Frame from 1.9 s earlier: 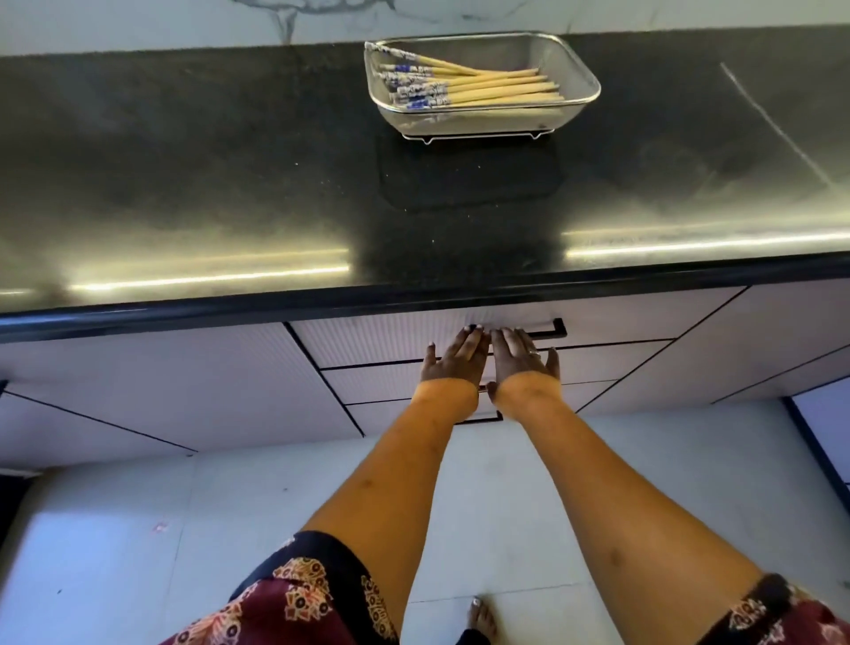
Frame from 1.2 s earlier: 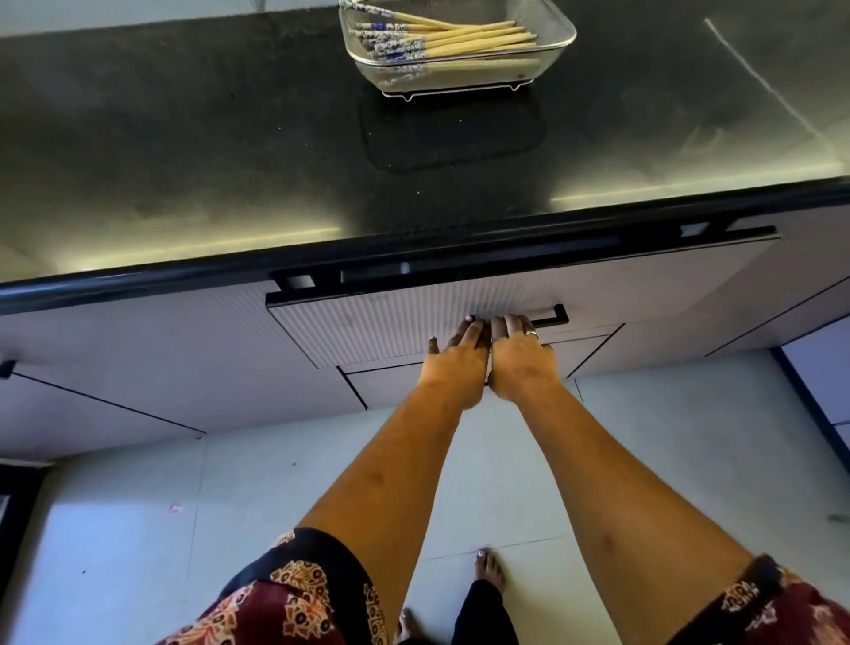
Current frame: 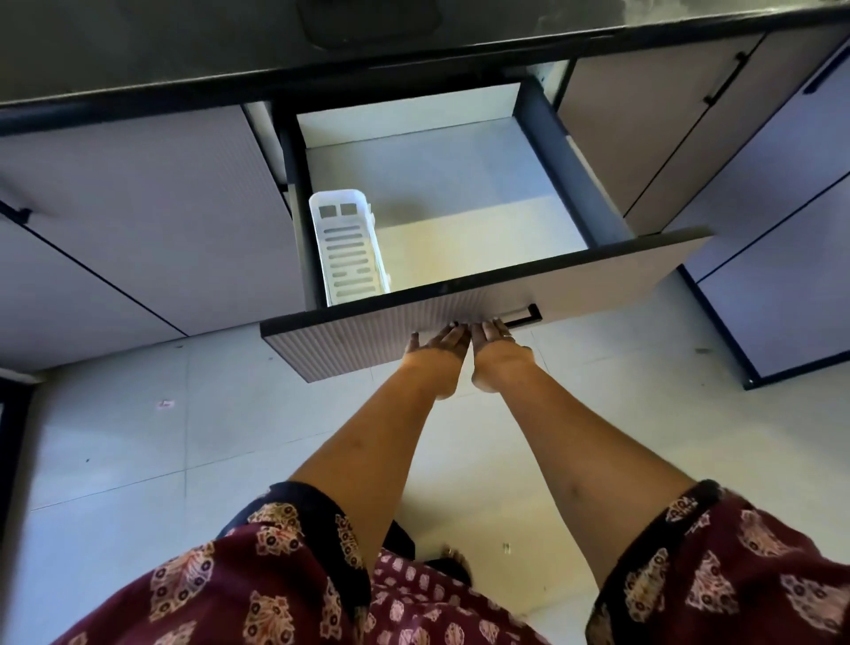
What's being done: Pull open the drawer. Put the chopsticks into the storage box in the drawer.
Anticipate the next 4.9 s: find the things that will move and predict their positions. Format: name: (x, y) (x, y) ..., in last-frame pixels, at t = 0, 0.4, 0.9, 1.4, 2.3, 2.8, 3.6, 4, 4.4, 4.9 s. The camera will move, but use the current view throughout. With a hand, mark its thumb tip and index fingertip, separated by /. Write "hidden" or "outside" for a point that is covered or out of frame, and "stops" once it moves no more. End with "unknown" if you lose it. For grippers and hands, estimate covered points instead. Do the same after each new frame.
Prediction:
kitchen drawer with ribbed front and black handle: (458, 239) (577, 308) stops
left hand: (437, 373)/(466, 323) (400, 381)/(420, 329) (212, 255)/(253, 203) (169, 136)/(156, 68) outside outside outside outside outside outside
right hand: (492, 375)/(478, 317) (423, 389)/(424, 335) (264, 239)/(276, 196) (190, 138)/(184, 65) outside outside outside outside outside outside

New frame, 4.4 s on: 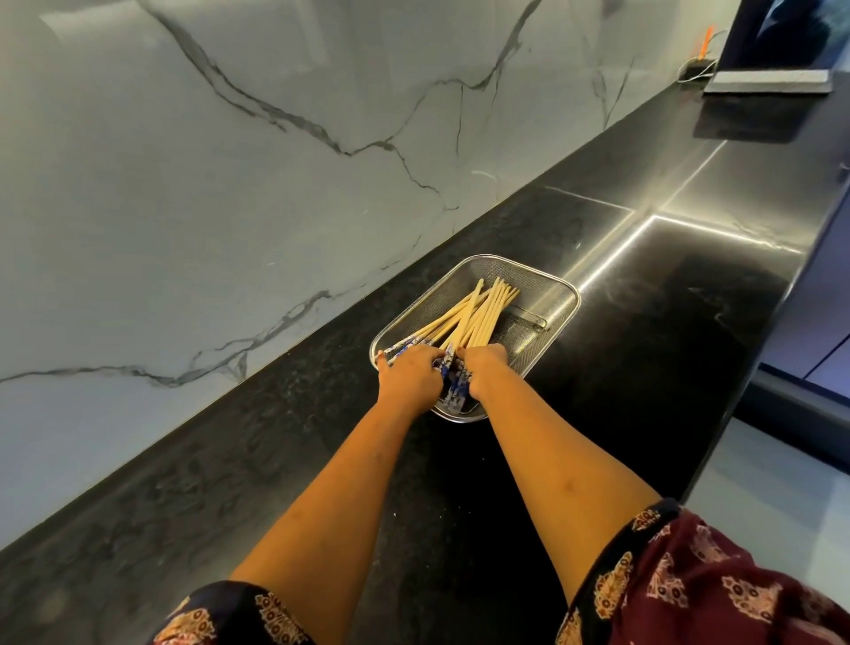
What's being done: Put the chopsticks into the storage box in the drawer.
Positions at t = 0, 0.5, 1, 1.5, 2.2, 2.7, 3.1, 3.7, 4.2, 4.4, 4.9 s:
bunch of wooden chopsticks with blue-white ends: (475, 340) (476, 316) (406, 296) (387, 382) (387, 389) (424, 424) (483, 481) (655, 621) outside outside outside
left hand: (434, 363)/(444, 349) (441, 339)/(439, 326) (395, 289)/(422, 287) (363, 372)/(389, 369) (360, 409)/(385, 412) (371, 418)/(388, 414) (451, 474)/(462, 452) outside/(703, 638) outside outside outside
right hand: (455, 357)/(463, 354) (464, 335)/(458, 327) (401, 350)/(387, 337) (380, 461)/(368, 458) (373, 475)/(367, 471) (399, 543)/(392, 538) outside/(495, 644) outside outside outside outside

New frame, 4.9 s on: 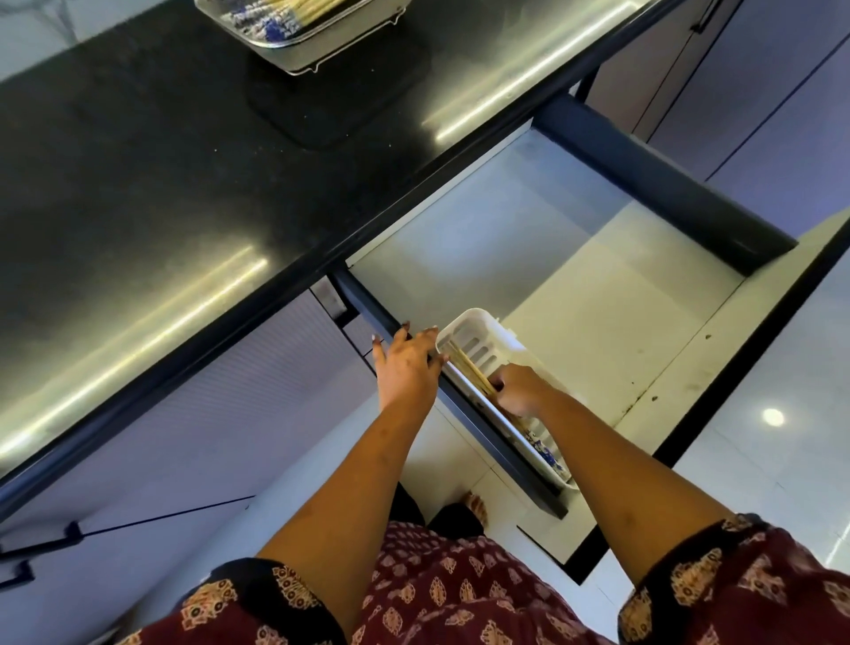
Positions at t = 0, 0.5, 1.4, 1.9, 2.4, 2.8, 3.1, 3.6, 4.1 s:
bunch of wooden chopsticks with blue-white ends: hidden hidden hidden hidden hidden hidden hidden outside (308, 0)
left hand: (444, 349)/(436, 326) (441, 351)/(432, 328) (442, 352)/(432, 327) (440, 349)/(431, 325) (411, 293)/(403, 268) (321, 133)/(314, 110) (237, 25)/(236, 19) outside outside
right hand: (502, 397)/(490, 398) (498, 392)/(485, 387) (493, 376)/(488, 377) (491, 368)/(486, 368) (471, 284)/(471, 279) (421, 135)/(421, 125) (323, 4)/(322, 0) outside (282, 21)/(328, 7)

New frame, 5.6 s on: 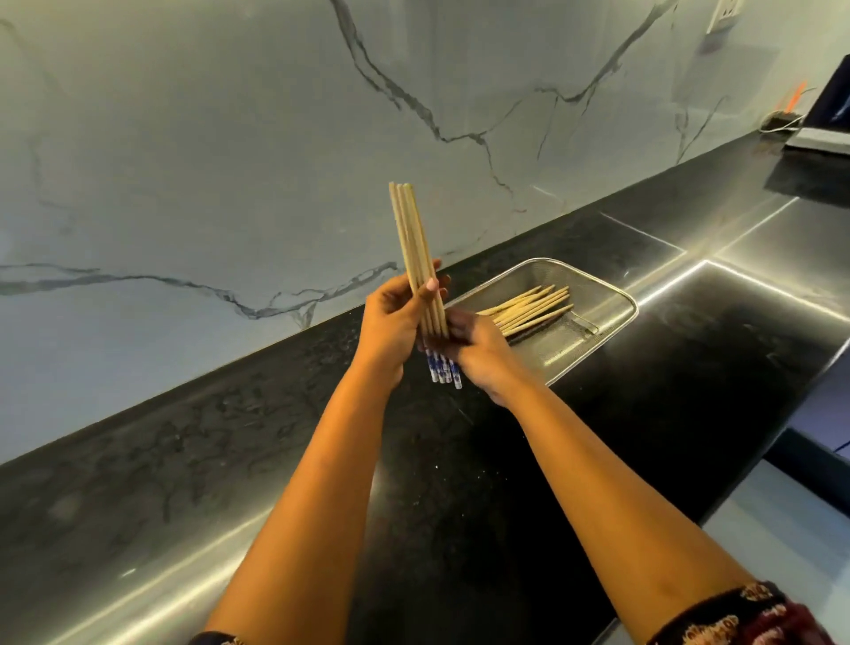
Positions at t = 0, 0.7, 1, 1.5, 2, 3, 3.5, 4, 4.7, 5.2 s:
bunch of wooden chopsticks with blue-white ends: (424, 285) (418, 366) (413, 364) (508, 360) outside outside outside outside outside outside
left hand: (432, 284)/(439, 267) (422, 342)/(441, 333) (414, 333)/(428, 329) (511, 324)/(528, 321) (717, 597)/(740, 596) outside outside outside outside outside
right hand: (426, 340)/(421, 319) (416, 417)/(410, 406) (416, 420)/(411, 407) (580, 422)/(526, 425) outside outside outside outside outside outside

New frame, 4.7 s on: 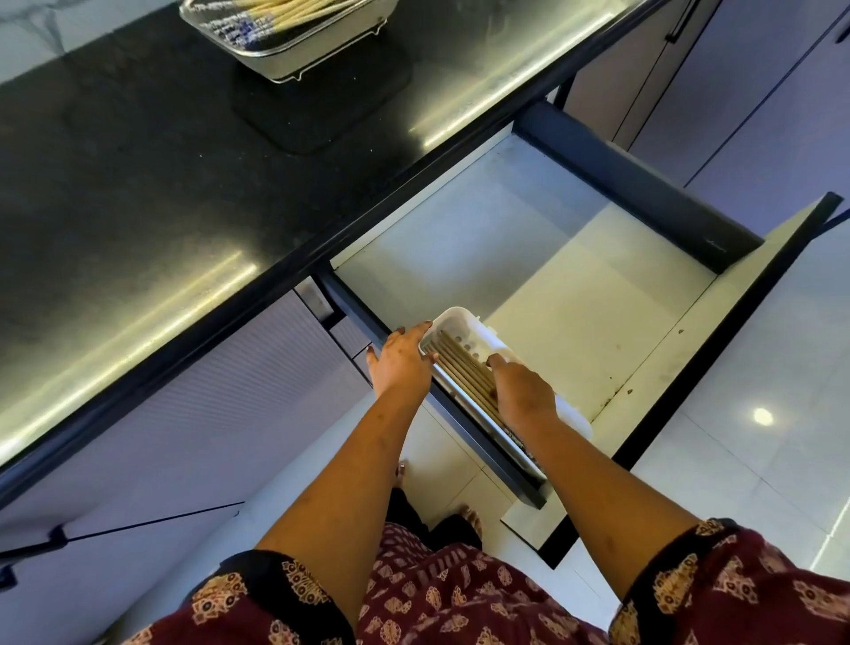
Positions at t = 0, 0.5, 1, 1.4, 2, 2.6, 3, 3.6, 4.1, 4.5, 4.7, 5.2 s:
bunch of wooden chopsticks with blue-white ends: hidden hidden hidden hidden hidden hidden hidden (289, 13) (292, 12) outside outside outside
left hand: (434, 351)/(424, 319) (434, 352)/(423, 318) (434, 352)/(425, 320) (438, 356)/(425, 321) (410, 324)/(402, 286) (262, 89)/(246, 58) outside (190, 7)/outside (195, 12)/outside (191, 6)/outside outside outside
right hand: (502, 380)/(495, 367) (509, 384)/(501, 363) (501, 389)/(492, 368) (506, 391)/(498, 370) (482, 346)/(471, 325) (310, 111)/(307, 105) outside (268, 24)/(284, 37) (257, 31)/(282, 39) (270, 20)/(287, 27) outside outside

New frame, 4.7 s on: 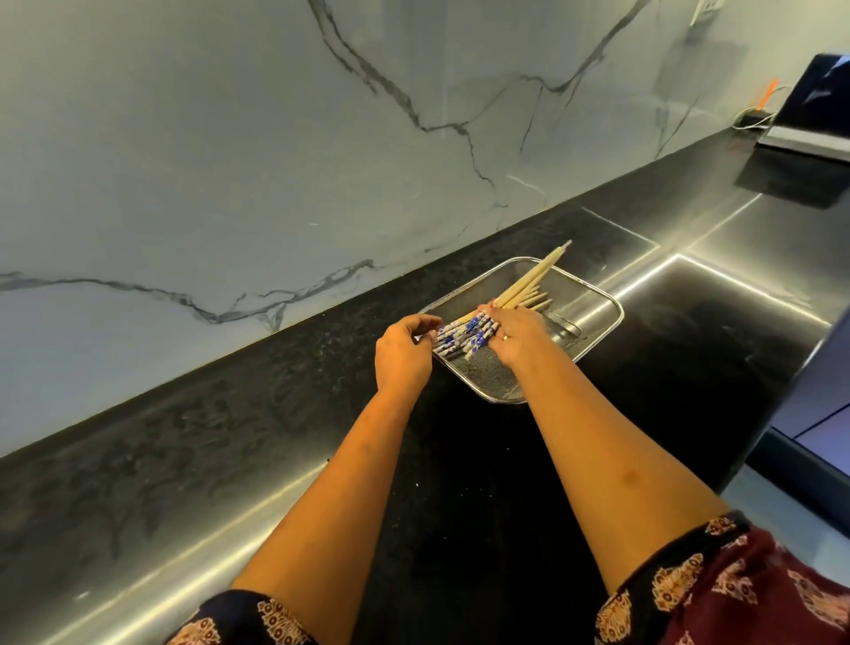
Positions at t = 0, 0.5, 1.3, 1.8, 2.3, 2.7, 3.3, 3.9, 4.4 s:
bunch of wooden chopsticks with blue-white ends: (513, 297) (424, 319) (418, 391) (535, 533) outside outside outside outside outside
left hand: (431, 331)/(438, 319) (429, 312)/(430, 298) (421, 390)/(435, 381) (540, 483)/(556, 463) outside outside outside outside outside
right hand: (478, 314)/(484, 306) (423, 369)/(411, 348) (414, 445)/(410, 441) (531, 588)/(517, 570) outside outside outside outside outside

